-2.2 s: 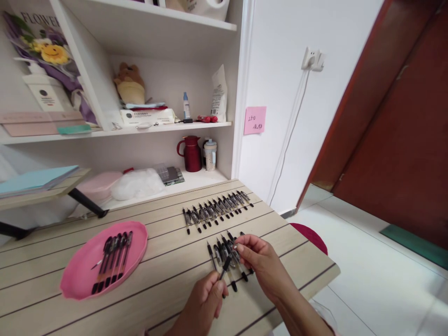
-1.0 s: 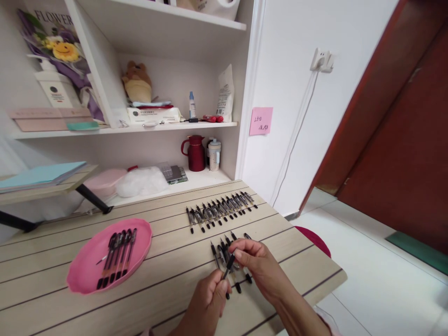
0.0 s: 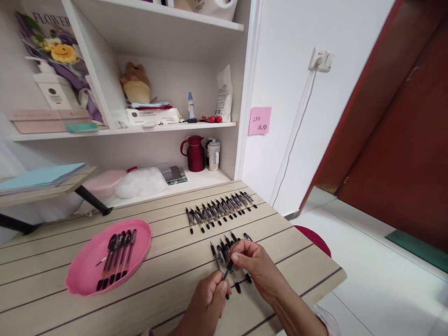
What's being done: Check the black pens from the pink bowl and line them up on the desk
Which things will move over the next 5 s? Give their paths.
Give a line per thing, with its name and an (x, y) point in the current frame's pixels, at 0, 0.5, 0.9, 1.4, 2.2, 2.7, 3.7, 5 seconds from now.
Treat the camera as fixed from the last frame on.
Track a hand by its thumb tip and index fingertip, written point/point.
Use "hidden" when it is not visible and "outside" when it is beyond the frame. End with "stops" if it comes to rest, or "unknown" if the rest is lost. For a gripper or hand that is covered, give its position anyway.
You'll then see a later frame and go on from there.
black pen: (227, 271) (227, 269) (225, 269) (224, 268) (222, 268) (219, 271) (126, 250) (131, 250)
black pen: hidden hidden (245, 257) (245, 257) (245, 257) (245, 257) (245, 257) (215, 272)
clear pen cap with black clip: hidden hidden (249, 242) (252, 228) (230, 249) (228, 251) (132, 236) (136, 235)
left hand: (228, 281)/(231, 297) (228, 281)/(230, 296) (227, 279)/(229, 295) (225, 279)/(227, 294) (224, 279)/(226, 292) (224, 279)/(227, 288) (142, 243)/(137, 249) (218, 268)/(223, 279)
right hand: (234, 257)/(234, 255) (235, 256)/(231, 251) (245, 235)/(244, 233) (252, 235)/(251, 232) (225, 255)/(227, 251) (221, 257)/(223, 255) (264, 260)/(265, 267) (257, 262)/(252, 248)

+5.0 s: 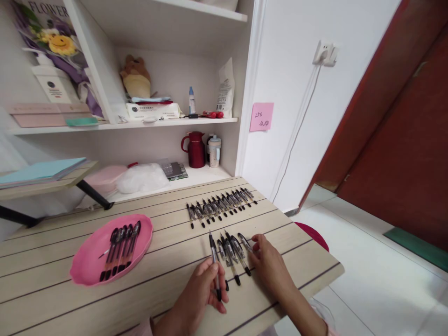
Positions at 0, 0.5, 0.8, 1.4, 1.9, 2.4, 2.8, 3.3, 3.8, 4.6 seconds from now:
black pen: (215, 265) (229, 269) stops
small silver pen tip: hidden (251, 247) (242, 244) (241, 251) (240, 246) (239, 248) (239, 250) (239, 252) (238, 250) (237, 248)
left hand: (218, 261)/(223, 272) (231, 283)/(236, 287) (232, 286)/(236, 290) (232, 287)/(237, 290) (232, 284)/(238, 288) (232, 286)/(237, 289) (232, 285)/(237, 289) (232, 286)/(237, 289) (232, 286)/(237, 288) (231, 283)/(235, 286)
right hand: (256, 256)/(252, 242) (253, 246)/(250, 243) (243, 240)/(241, 239) (241, 248)/(241, 250) (240, 249)/(234, 243) (237, 252)/(236, 250) (238, 251)/(237, 250) (238, 251)/(238, 251) (237, 252)/(238, 250) (241, 241)/(239, 239)

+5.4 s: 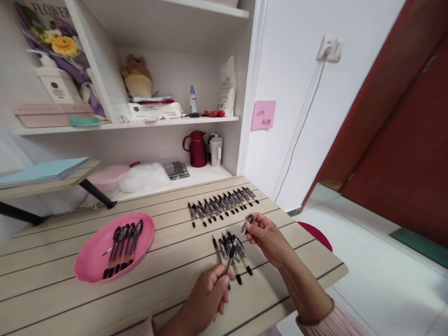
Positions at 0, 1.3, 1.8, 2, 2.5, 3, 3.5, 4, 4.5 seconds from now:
black pen: (228, 264) (226, 266) (144, 238) (121, 238) (130, 244) stops
black pen: (242, 257) (242, 257) (242, 257) (242, 257) (242, 257) (239, 256) (238, 250) (215, 262) (219, 267)
clear pen cap with black clip: (247, 224) (233, 247) (152, 218) (126, 224) (136, 230) stops
left hand: (229, 278)/(235, 279) (228, 278)/(233, 284) (148, 243)/(152, 244) (125, 243)/(126, 255) (127, 246)/(127, 251) (151, 234)/(151, 234) (214, 260)/(216, 259) (218, 258)/(222, 266) (224, 269)/(228, 273)
right hand: (247, 224)/(248, 222) (227, 249)/(228, 250) (264, 247)/(262, 248) (268, 252)/(266, 254) (266, 254)/(264, 254) (251, 267)/(256, 273) (250, 267)/(253, 276) (252, 259)/(251, 256) (257, 264)/(252, 259)

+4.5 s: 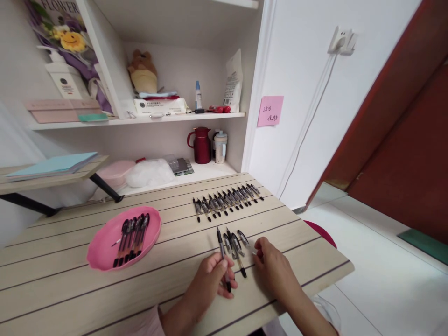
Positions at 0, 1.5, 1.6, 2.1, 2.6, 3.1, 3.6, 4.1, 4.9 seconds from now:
black pen: (224, 259) (236, 267) (236, 267) (236, 267) (236, 268) (236, 267) (236, 267) (236, 267) (230, 264)
small silver pen tip: (255, 252) (241, 239) (241, 239) (241, 239) (242, 240) (242, 241) hidden hidden (234, 234)
left hand: (229, 262)/(232, 266) (240, 276)/(243, 282) (240, 276)/(243, 282) (239, 277)/(243, 283) (239, 277)/(243, 285) (240, 278)/(243, 284) (239, 278)/(242, 284) (239, 277)/(241, 283) (235, 271)/(237, 276)
right hand: (261, 258)/(256, 254) (240, 239)/(237, 236) (241, 240)/(238, 239) (242, 241)/(238, 240) (240, 242)/(246, 244) (241, 241)/(240, 241) (239, 243)/(242, 242) (240, 241)/(240, 242) (245, 233)/(246, 231)

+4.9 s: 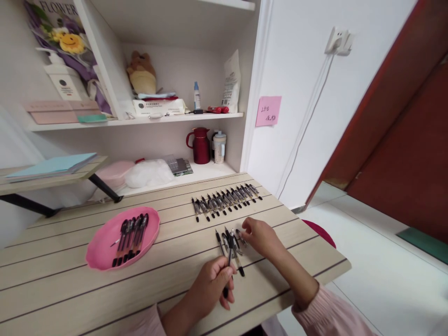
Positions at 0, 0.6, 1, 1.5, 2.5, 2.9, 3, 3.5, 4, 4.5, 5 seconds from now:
black pen: (228, 263) (231, 264) (231, 265) (230, 266) (129, 229) (129, 239) (130, 238) hidden hidden hidden hidden
black pen: (236, 258) (236, 258) (236, 258) (236, 258) (236, 258) (236, 258) (236, 258) (234, 254) (233, 247) (211, 256) (224, 260)
clear pen cap with black clip: (240, 236) (246, 216) (240, 225) (234, 238) (133, 211) (133, 224) (133, 223) hidden hidden hidden hidden
left hand: (233, 269)/(235, 275) (234, 272)/(237, 278) (235, 272)/(237, 278) (234, 271)/(237, 279) (134, 232)/(136, 238) (130, 242)/(130, 245) (131, 242)/(130, 243) (146, 228)/(145, 233) (219, 256)/(221, 254) (215, 250)/(218, 260) (228, 269)/(232, 276)
right hand: (243, 232)/(244, 230) (245, 216)/(245, 216) (235, 228)/(234, 229) (229, 239)/(230, 241) (261, 254)/(260, 257) (261, 254)/(260, 259) (260, 254)/(259, 259) (245, 266)/(250, 274) (240, 266)/(243, 273) (248, 256)/(245, 247) (251, 246)/(248, 242)

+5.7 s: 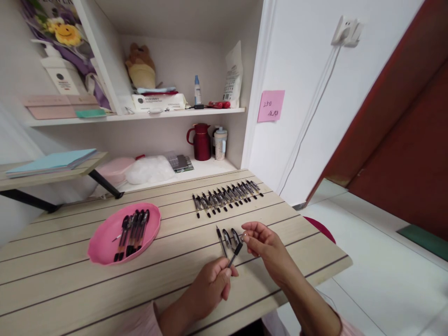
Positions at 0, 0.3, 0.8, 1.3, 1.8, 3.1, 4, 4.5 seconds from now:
black pen: (232, 260) (232, 260) (230, 259) (231, 258) (230, 256) (226, 256) (222, 251) (223, 251)
clear pen cap with black clip: (235, 235) (235, 235) (235, 235) (235, 235) hidden hidden (243, 215) (235, 227)
small silver pen tip: (244, 234) (244, 235) (242, 237) (241, 237) (240, 237) (237, 238) (231, 230) hidden
left hand: (232, 270)/(237, 279) (231, 269)/(236, 278) (230, 267)/(235, 275) (231, 269)/(235, 275) (231, 268)/(235, 274) (228, 265)/(232, 273) (222, 260)/(227, 267) (223, 260)/(227, 269)
right hand: (244, 237)/(244, 229) (242, 237)/(243, 229) (240, 238)/(237, 239) (241, 239)/(241, 241) (239, 241)/(236, 239) (238, 242)/(239, 243) (242, 215)/(243, 214) (231, 228)/(232, 227)

